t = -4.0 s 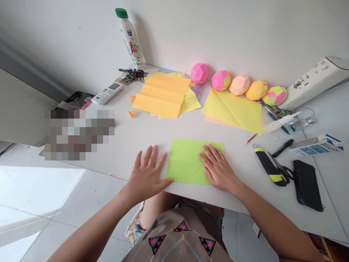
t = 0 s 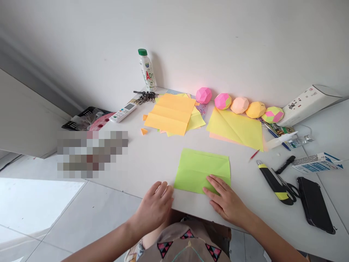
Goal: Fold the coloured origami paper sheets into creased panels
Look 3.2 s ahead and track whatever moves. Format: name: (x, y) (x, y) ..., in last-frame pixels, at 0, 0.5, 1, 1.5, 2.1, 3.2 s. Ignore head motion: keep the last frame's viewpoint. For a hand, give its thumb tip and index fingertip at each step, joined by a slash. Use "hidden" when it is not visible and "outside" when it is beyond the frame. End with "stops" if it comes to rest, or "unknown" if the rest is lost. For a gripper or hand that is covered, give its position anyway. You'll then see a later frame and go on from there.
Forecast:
left hand: (171, 198)/(170, 201) (188, 200)/(195, 194) (186, 195)/(192, 189) (186, 195)/(192, 188) (185, 195)/(190, 193) (175, 183)/(184, 172)
right hand: (211, 201)/(203, 191) (213, 172)/(214, 157) (211, 172)/(215, 158) (211, 172)/(215, 158) (211, 171)/(214, 157) (189, 191)/(180, 188)

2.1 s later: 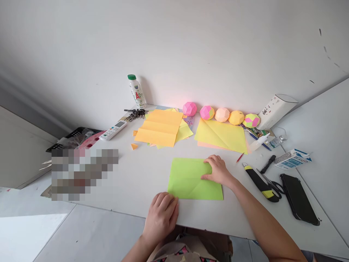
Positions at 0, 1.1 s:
left hand: (175, 204)/(180, 202) (166, 194)/(174, 181)
right hand: (201, 177)/(203, 163) (180, 200)/(171, 198)

